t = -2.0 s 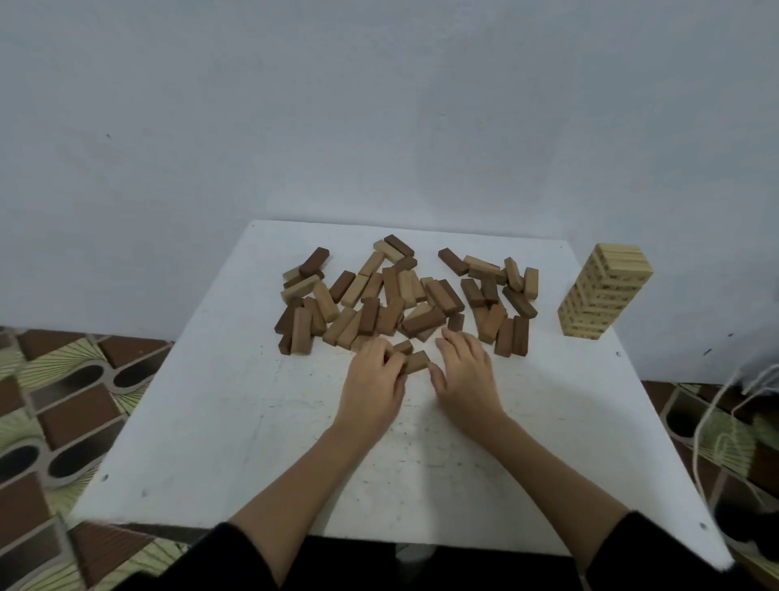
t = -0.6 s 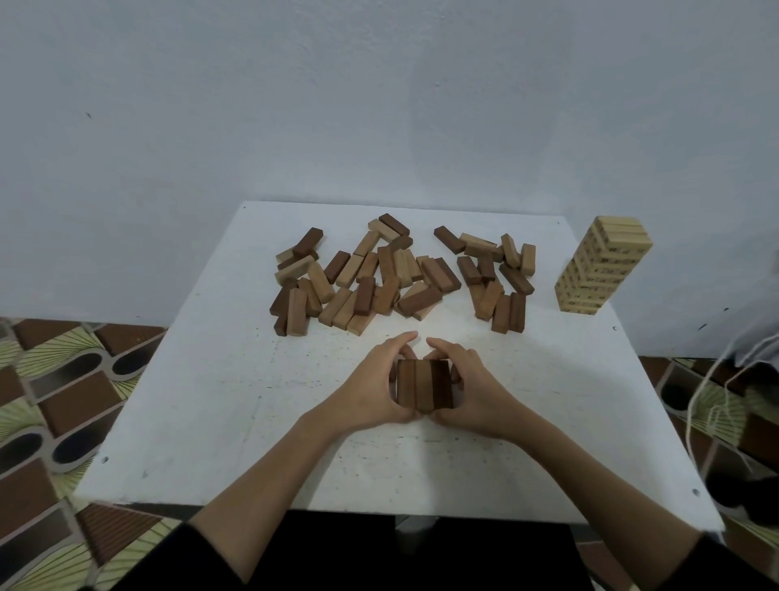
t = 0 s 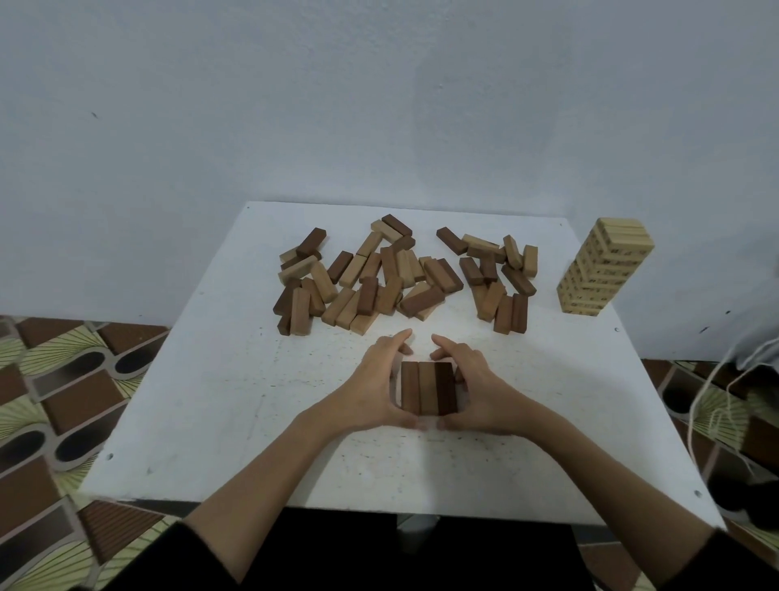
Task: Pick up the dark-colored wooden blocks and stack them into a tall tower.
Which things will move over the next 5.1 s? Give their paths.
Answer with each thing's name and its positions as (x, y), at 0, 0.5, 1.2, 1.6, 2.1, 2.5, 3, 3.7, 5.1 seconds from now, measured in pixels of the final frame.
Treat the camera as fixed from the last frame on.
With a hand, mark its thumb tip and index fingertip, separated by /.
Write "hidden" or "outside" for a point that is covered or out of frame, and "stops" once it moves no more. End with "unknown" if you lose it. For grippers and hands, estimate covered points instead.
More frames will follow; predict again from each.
tan wooden block: (337, 306) (340, 319) (344, 336) (345, 337) (345, 337) (372, 326) (425, 364) (412, 360) (390, 354)
tan wooden block: (349, 310) (350, 306) (347, 350) (347, 350) (345, 350) (372, 342) (425, 380) (413, 375) (391, 370)
tan wooden block: (363, 322) (361, 320) (351, 364) (349, 365) (348, 365) (375, 358) (426, 397) (412, 394) (392, 389)
left hand: (430, 420)/(413, 327) (376, 325)/(337, 290) (345, 380)/(330, 312) (345, 379)/(330, 312) (343, 381)/(329, 314) (369, 371)/(357, 294) (423, 412)/(416, 326) (415, 410)/(400, 318) (407, 430)/(359, 330)
right hand: (428, 422)/(429, 336) (390, 323)/(368, 289) (371, 361)/(361, 307) (362, 370)/(356, 309) (357, 375)/(346, 308) (385, 370)/(374, 299) (436, 411)/(423, 332) (412, 406)/(404, 325) (388, 408)/(417, 340)

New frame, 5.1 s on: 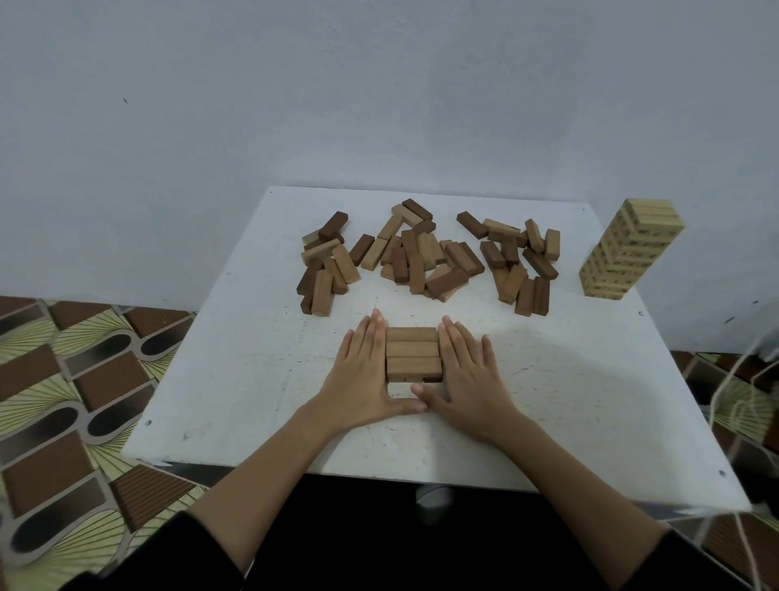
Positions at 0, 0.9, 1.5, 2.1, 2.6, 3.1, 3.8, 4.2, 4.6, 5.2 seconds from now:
dark brown wooden block: (307, 302) (307, 302) (307, 302) (307, 302) (307, 302) (308, 300) (300, 307) (304, 322) (305, 319) (308, 315)
tan wooden block: (323, 292) (323, 292) (323, 292) (323, 292) (323, 292) (324, 290) (320, 311) (323, 316) stops
brown wooden block: (335, 275) (335, 275) (335, 275) (335, 275) (335, 275) (335, 275) (329, 275) (336, 303) (337, 309) (339, 309)
left hand: (432, 403)/(382, 309) (431, 404)/(382, 313) (433, 403)/(383, 314) (433, 406)/(382, 315) (434, 409)/(384, 315) (313, 304)/(315, 286) (313, 330)/(312, 303) (324, 340)/(302, 290) (325, 341)/(308, 277) (330, 339)/(311, 270)
right hand: (413, 382)/(439, 320) (418, 380)/(442, 321) (419, 379)/(442, 324) (420, 380)/(441, 324) (420, 385)/(439, 325) (385, 302)/(377, 292) (361, 296)/(332, 297) (335, 323)/(325, 278) (329, 339)/(319, 272) (327, 338)/(313, 272)

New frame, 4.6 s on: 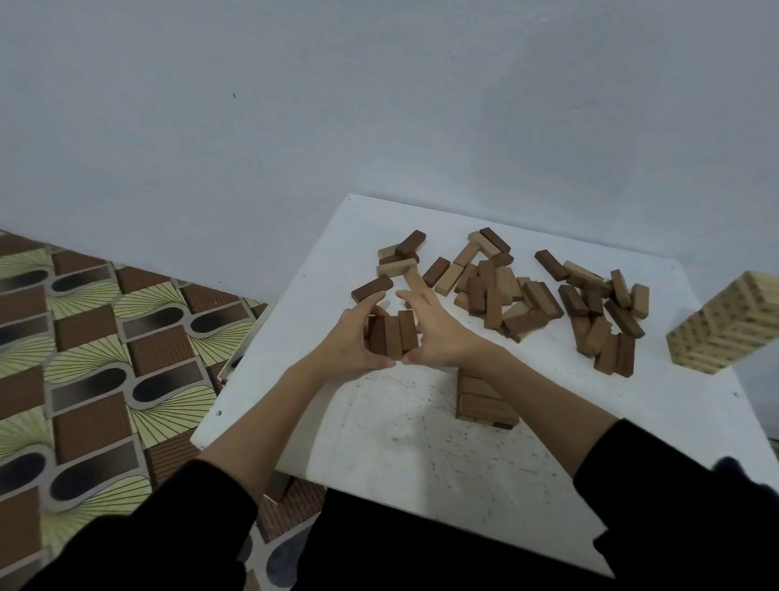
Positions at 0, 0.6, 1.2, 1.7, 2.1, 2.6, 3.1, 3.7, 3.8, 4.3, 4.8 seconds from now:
dark brown wooden block: (376, 335) (382, 333) (477, 372) (476, 381) stops
tan wooden block: (393, 338) (398, 335) (497, 379) (495, 388) stops
brown wooden block: (408, 330) (413, 332) (516, 379) (517, 389) (516, 390) stops
left hand: (394, 361)/(386, 293) (401, 361)/(391, 288) (497, 408)/(494, 316) (496, 420)/(489, 327) (492, 417)/(489, 327) (491, 415)/(489, 327) (495, 424)/(480, 325) (497, 445)/(458, 341) stops
right hand: (398, 360)/(396, 290) (398, 360)/(393, 290) (487, 405)/(490, 327) (484, 418)/(496, 329) (485, 416)/(497, 332) (485, 415)/(494, 335) (482, 426)/(503, 330) (488, 433)/(519, 361) (489, 435)/(517, 360) (491, 420)/(522, 358) (491, 423)/(522, 358)

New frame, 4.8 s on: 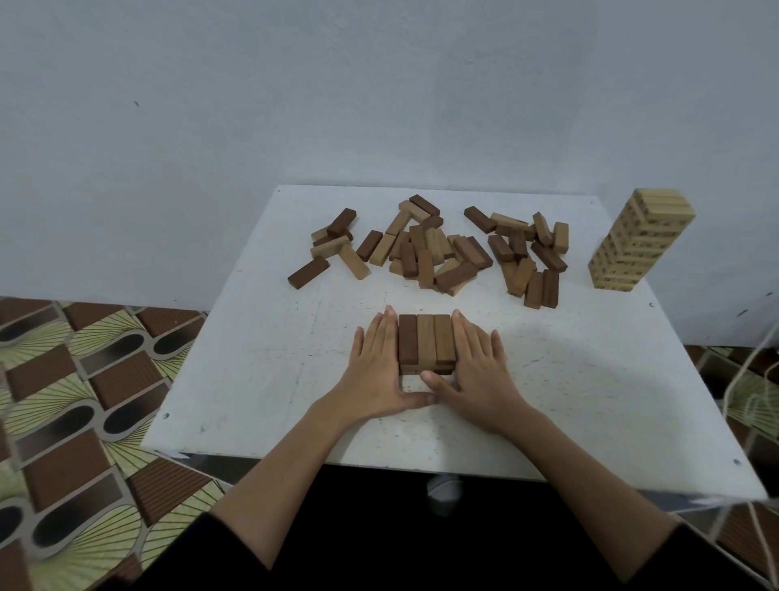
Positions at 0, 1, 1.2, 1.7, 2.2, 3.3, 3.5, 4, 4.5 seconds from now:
dark brown wooden block: (308, 272) (308, 272) (308, 272) (308, 272) (307, 268) (296, 284) (301, 284) (318, 285) (323, 287)
tan wooden block: (354, 262) (354, 262) (354, 262) (354, 262) (345, 259) (311, 286) (313, 293) (323, 298) (327, 299)
pale wooden block: (330, 246) (330, 246) (330, 246) (330, 246) (330, 246) (329, 293) (325, 300) (327, 311) (330, 311)
left hand: (441, 390)/(392, 302) (440, 391)/(390, 308) (442, 392)/(392, 303) (390, 343)/(341, 281) (319, 294)/(308, 263) (339, 309)/(313, 283) (335, 313)/(313, 289) (331, 321)/(306, 273) (335, 324)/(309, 270)
right hand: (424, 370)/(453, 308) (422, 372)/(450, 313) (420, 371)/(452, 309) (448, 309)/(458, 284) (368, 283)/(349, 273) (334, 292)/(333, 282) (338, 293)/(341, 290) (359, 301)/(349, 296) (355, 308)/(348, 281)

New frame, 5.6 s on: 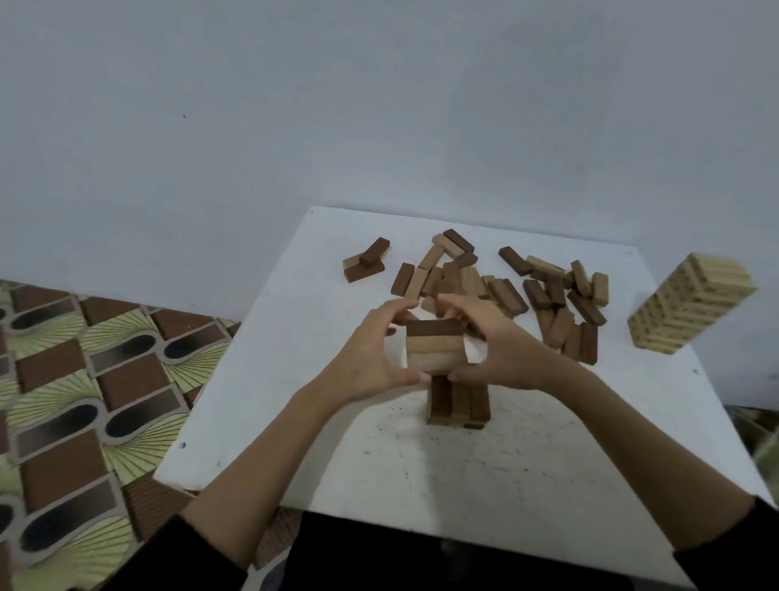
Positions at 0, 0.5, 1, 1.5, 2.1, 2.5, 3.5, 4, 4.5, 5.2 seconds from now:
dark brown wooden block: (435, 328) (463, 364) stops
tan wooden block: (435, 344) (463, 380) stops
pale wooden block: (436, 361) (464, 400) stops
left hand: (434, 376)/(420, 303) (461, 422)/(449, 335) (470, 422)/(455, 335) (471, 428)/(431, 337) (459, 431)/(431, 341) (458, 431)/(430, 341) (466, 436)/(449, 318) (456, 425)/(459, 317) (453, 425)/(455, 315) (411, 312)/(415, 275)
right hand: (444, 374)/(436, 295) (465, 416)/(467, 330) (457, 421)/(464, 330) (454, 413)/(488, 330) (453, 418)/(491, 347) (452, 422)/(490, 348) (461, 437)/(484, 323) (460, 424)/(456, 317) (454, 423)/(454, 318) (455, 319)/(429, 300)

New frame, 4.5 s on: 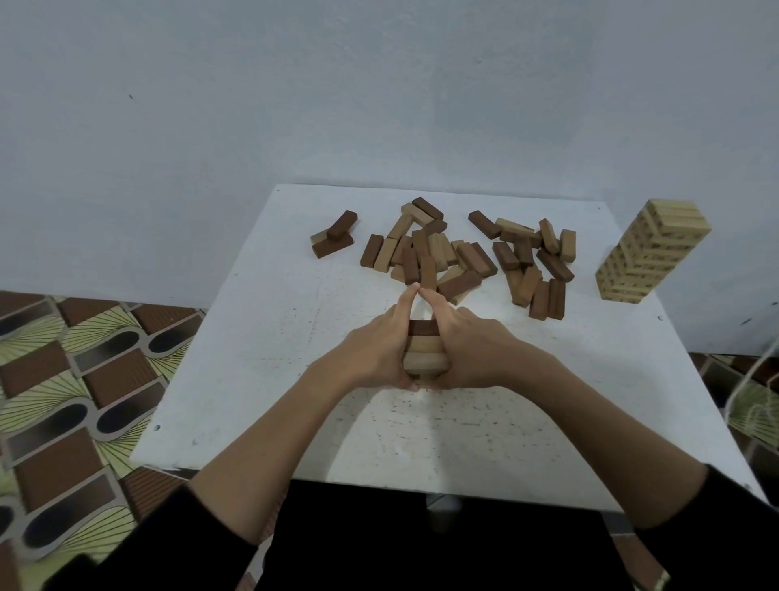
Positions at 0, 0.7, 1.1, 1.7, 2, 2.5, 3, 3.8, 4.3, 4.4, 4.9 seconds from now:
dark brown wooden block: (372, 250) (375, 241) (343, 260) (326, 295) (326, 299) (327, 294) (396, 313) (410, 339) stops
tan wooden block: (386, 253) (386, 253) (357, 269) (340, 292) (340, 297) (343, 294) (416, 313) (430, 340) stops
dark brown wooden block: (410, 264) (411, 266) (393, 265) (353, 284) (353, 290) (357, 288) (435, 310) (450, 340) stops
left hand: (422, 387)/(418, 279) (379, 282)/(382, 245) (364, 286)/(357, 272) (344, 317)/(324, 259) (345, 321)/(328, 262) (352, 318)/(319, 245) (418, 344)/(394, 250) (426, 375)/(409, 277) (427, 375)/(407, 280) (426, 374)/(406, 281) (439, 359)/(394, 282)
right hand: (422, 384)/(417, 282) (422, 285)/(396, 268) (399, 269)/(382, 265) (354, 314)/(341, 251) (349, 318)/(335, 258) (348, 318)/(331, 252) (414, 343)/(400, 260) (435, 374)/(429, 286) (423, 374)/(425, 290) (422, 373)/(426, 290) (421, 374)/(444, 281)

